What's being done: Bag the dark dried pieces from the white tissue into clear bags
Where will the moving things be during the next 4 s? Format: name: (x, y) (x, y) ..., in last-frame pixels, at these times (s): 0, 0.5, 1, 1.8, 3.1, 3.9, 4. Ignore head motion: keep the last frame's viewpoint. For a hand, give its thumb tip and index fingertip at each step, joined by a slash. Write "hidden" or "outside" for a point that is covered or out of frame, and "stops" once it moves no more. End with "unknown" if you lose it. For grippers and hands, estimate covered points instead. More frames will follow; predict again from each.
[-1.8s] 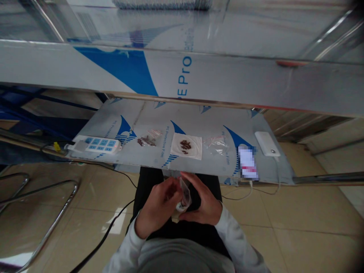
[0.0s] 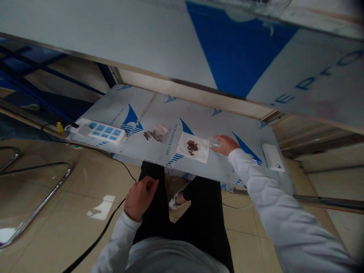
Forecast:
small clear zip bag: hidden hidden hidden (196, 187) (191, 206) (203, 158) (203, 153)
left hand: (157, 181)/(155, 184) (162, 136)/(160, 135) unknown
right hand: (213, 148)/(214, 139) (222, 175)/(230, 166) (214, 199)/(216, 191) (198, 193)/(198, 177) (199, 213)/(197, 195) (202, 166)/(201, 156) (203, 160)/(202, 150)

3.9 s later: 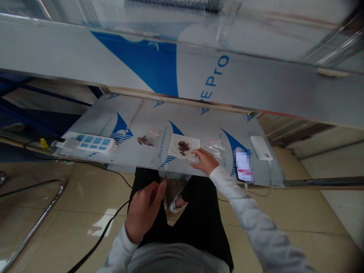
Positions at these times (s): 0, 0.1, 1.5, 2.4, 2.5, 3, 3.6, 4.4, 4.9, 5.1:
small clear zip bag: hidden hidden (154, 138) (192, 176) (188, 180) (182, 197) (177, 194) (179, 196) (181, 200) (182, 202)
left hand: (165, 185)/(163, 198) (161, 186)/(160, 198) (156, 139)/(153, 137) (190, 187)/(190, 181) (189, 196)/(190, 187) (183, 200)/(182, 203) (180, 196)/(180, 199) (183, 204)/(182, 205) (180, 205)/(180, 211) (178, 209)/(180, 214)
right hand: (192, 165)/(191, 155) (193, 158)/(192, 149) (217, 159)/(224, 150) (197, 185)/(192, 173) (191, 189)/(188, 174) (189, 205)/(186, 197) (182, 206)/(177, 193) (180, 207)/(176, 207) (185, 204)/(184, 212) (194, 202)/(187, 195)

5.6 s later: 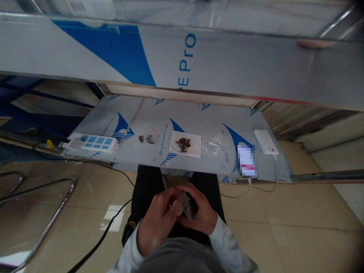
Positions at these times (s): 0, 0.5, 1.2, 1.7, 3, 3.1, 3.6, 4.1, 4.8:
small clear zip bag: (187, 203) (186, 174) (184, 139) (218, 135) hidden hidden hidden hidden hidden
small clear zip bag: hidden hidden hidden hidden (147, 136) (155, 146) (179, 181) (177, 199) (182, 210)
left hand: (178, 199)/(181, 204) (159, 184)/(162, 188) (147, 193)/(147, 200) (151, 171)/(151, 174) (146, 134)/(148, 134) (154, 143)/(157, 144) (168, 185)/(172, 188) (173, 195)/(175, 201) (184, 207)/(183, 214)
right hand: (177, 222)/(177, 189) (182, 180)/(181, 166) (185, 137)/(184, 138) (211, 138)/(220, 127) (211, 194)/(209, 185) (204, 190)/(202, 181) (189, 196)/(183, 186) (187, 212)/(178, 203) (185, 222)/(184, 210)

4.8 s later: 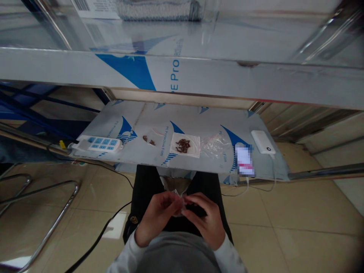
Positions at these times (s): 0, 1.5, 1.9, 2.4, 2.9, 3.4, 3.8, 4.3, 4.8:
small clear zip bag: (181, 202) (185, 197) (188, 174) (188, 142) (188, 139) (209, 143) hidden hidden hidden
left hand: (183, 198)/(182, 206) (180, 193)/(179, 199) (168, 182)/(165, 188) (146, 202)/(143, 211) (143, 198)/(143, 205) (149, 202)/(147, 207) (153, 203)/(152, 210) (160, 200)/(160, 206) (161, 186)/(161, 190)
right hand: (184, 211)/(183, 201) (180, 211)/(180, 185) (187, 178)/(183, 165) (192, 144)/(188, 140) (189, 139)/(186, 136) (210, 145)/(215, 136) (208, 144)/(217, 136) (204, 145)/(215, 138) (212, 138)/(216, 134)

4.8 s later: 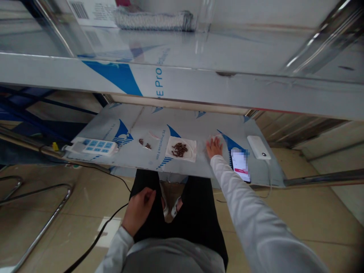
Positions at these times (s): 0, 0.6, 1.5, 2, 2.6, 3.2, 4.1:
small clear zip bag: (151, 143) (151, 143) (141, 144) (168, 164) (174, 190) (179, 203) (183, 197)
left hand: (154, 191)/(154, 195) (151, 148)/(146, 146) (146, 150)/(139, 141) (165, 168)/(155, 155) (177, 189)/(178, 194) (179, 205)/(177, 212) (177, 193)/(176, 197)
right hand: (208, 143)/(212, 138) (207, 192)/(205, 188) (189, 198)/(185, 196) (180, 158)/(171, 161) (180, 198)/(175, 184) (182, 208)/(177, 219) (179, 204)/(178, 188)

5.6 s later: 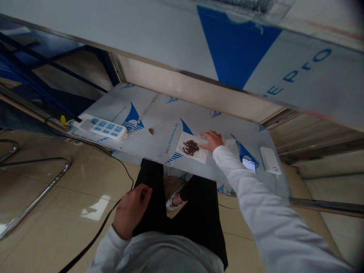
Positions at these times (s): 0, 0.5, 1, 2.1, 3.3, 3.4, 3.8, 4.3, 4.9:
small clear zip bag: (203, 140) (229, 148) hidden hidden hidden hidden hidden hidden hidden
small clear zip bag: (156, 129) (156, 129) (154, 131) (199, 184) (188, 200) (189, 203) (196, 207) (203, 166) (195, 143)
left hand: (149, 190)/(149, 193) (152, 144)/(149, 144) (158, 128)/(154, 132) (190, 190)/(186, 191) (189, 204)/(185, 210) (190, 205)/(187, 210) (194, 203)/(189, 208) (180, 189)/(176, 196) (152, 198)/(149, 206)
right hand: (201, 145)/(201, 136) (240, 155)/(253, 154) (222, 232)/(223, 220) (206, 201)/(202, 191) (201, 205)/(199, 188) (201, 210)/(200, 188) (187, 217)/(192, 192) (195, 172)/(196, 158) (197, 146)/(196, 143)

